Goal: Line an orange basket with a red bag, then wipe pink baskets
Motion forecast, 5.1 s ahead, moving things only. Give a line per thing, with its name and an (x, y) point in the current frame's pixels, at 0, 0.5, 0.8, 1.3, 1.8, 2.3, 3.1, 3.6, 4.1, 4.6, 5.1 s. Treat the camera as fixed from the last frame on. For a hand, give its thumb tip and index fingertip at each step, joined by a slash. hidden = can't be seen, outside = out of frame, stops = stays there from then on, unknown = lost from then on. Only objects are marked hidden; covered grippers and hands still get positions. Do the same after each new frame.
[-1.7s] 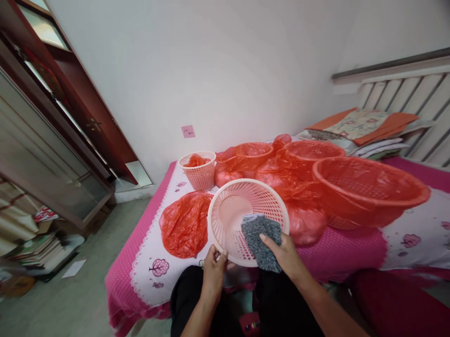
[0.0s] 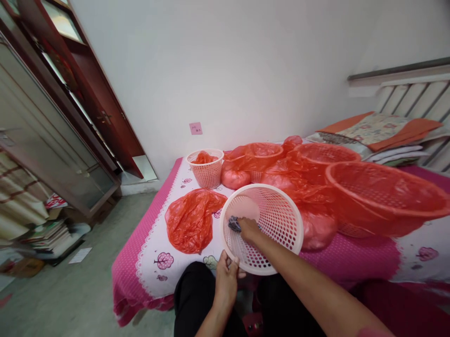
gray cleaning cloth: (237, 225) (236, 226) (236, 228) (238, 230) (238, 231) (238, 233) (240, 238) (242, 244) (244, 249) (244, 252) (247, 257)
right hand: (243, 229)/(238, 223) (237, 228)/(236, 229) (235, 230)/(236, 232) (239, 236)/(236, 234) (241, 236)/(235, 236) (242, 241)/(236, 238) (243, 247)/(237, 243) (245, 252)/(237, 245) (248, 257)/(238, 247) (248, 261)/(238, 252) (247, 262)/(239, 257)

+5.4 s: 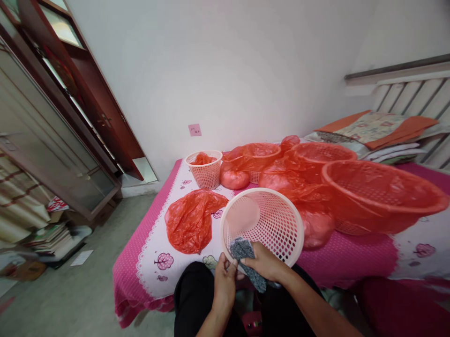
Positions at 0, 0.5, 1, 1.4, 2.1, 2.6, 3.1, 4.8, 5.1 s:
pink plastic mesh basket: (262, 233) (258, 230) (255, 229) (253, 225) (254, 222) (257, 222) (256, 225) (259, 229) (258, 229)
gray cleaning cloth: (246, 258) (253, 264) (268, 254) (262, 244) (254, 256) (252, 257) (268, 250) (240, 229) (242, 229)
left hand: (240, 256)/(236, 255) (238, 255)/(235, 252) (237, 254)/(233, 253) (232, 247)/(227, 250) (237, 250)/(231, 259) (248, 260)/(247, 256) (237, 253)/(234, 258) (244, 259)/(239, 255) (244, 259)/(241, 256)
right hand: (243, 261)/(237, 256) (245, 254)/(239, 250) (264, 244)/(258, 237) (265, 258)/(260, 251) (259, 268)/(251, 259) (255, 266)/(249, 260) (263, 248)/(260, 242) (246, 227)/(241, 216) (250, 228)/(246, 219)

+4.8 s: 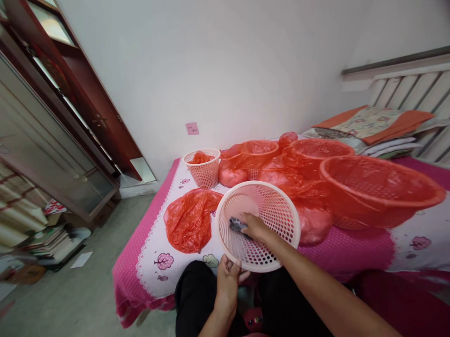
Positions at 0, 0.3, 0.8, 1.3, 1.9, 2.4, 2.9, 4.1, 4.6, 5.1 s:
right hand: (245, 225)/(240, 213) (249, 226)/(245, 217) (243, 232)/(240, 223) (239, 229)/(238, 226) (240, 236)/(238, 227) (237, 234)/(238, 226) (241, 230)/(238, 223) (241, 237)/(236, 236) unknown

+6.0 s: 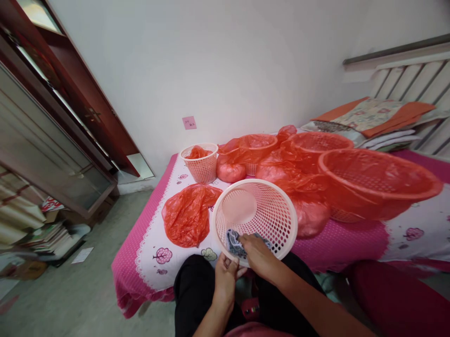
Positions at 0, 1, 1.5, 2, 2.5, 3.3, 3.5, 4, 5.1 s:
pink plastic mesh basket: (255, 224) (252, 224) (253, 224) (253, 224) (249, 218) (243, 217) (245, 217) (246, 218) (242, 214)
gray cleaning cloth: (240, 244) (239, 251) (241, 254) (244, 259) (251, 282) (288, 240) (292, 237) (291, 237) (268, 252)
left hand: (241, 255)/(237, 251) (241, 257)/(235, 252) (240, 258)/(234, 253) (240, 257)/(234, 253) (239, 257)/(232, 255) (230, 248)/(225, 253) (231, 248)/(226, 253) (231, 248)/(226, 254) (237, 248)/(237, 249)
right hand: (244, 252)/(239, 247) (244, 259)/(239, 256) (249, 262)/(240, 259) (263, 269)/(242, 261) (257, 285)/(253, 277) (284, 231)/(280, 225) (287, 229)/(286, 224) (286, 229)/(285, 224) (268, 243)/(265, 239)

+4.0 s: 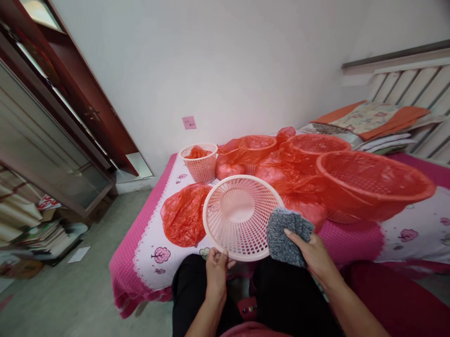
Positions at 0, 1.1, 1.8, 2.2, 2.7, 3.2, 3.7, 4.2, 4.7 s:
gray cleaning cloth: (289, 237) (266, 252) (273, 262) (270, 246) (243, 206) (232, 208) (229, 216) stops
left hand: (229, 247)/(224, 253) (235, 247)/(235, 249) (235, 249)/(234, 250) (237, 252)/(238, 252) stops
right hand: (283, 229)/(283, 224) (266, 242)/(263, 239) (272, 252)/(267, 251) (269, 238)/(263, 234) (246, 212)/(242, 206) (232, 215)/(232, 209) (234, 220)/(232, 215) (225, 222)/(228, 218) (230, 219)/(228, 220)

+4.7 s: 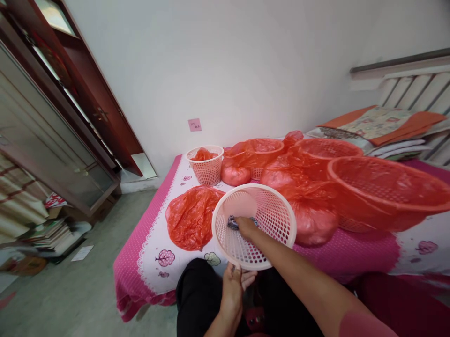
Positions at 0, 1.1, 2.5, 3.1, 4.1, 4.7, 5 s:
gray cleaning cloth: (235, 223) (236, 231) (239, 242) (240, 247) (239, 251) (245, 260) (249, 265)
right hand: (236, 223)/(234, 224) (240, 232)/(235, 232) (246, 246)/(239, 246) (248, 253)/(239, 250) (247, 261)/(239, 254) (252, 267)/(246, 266) (261, 276)/(250, 272)

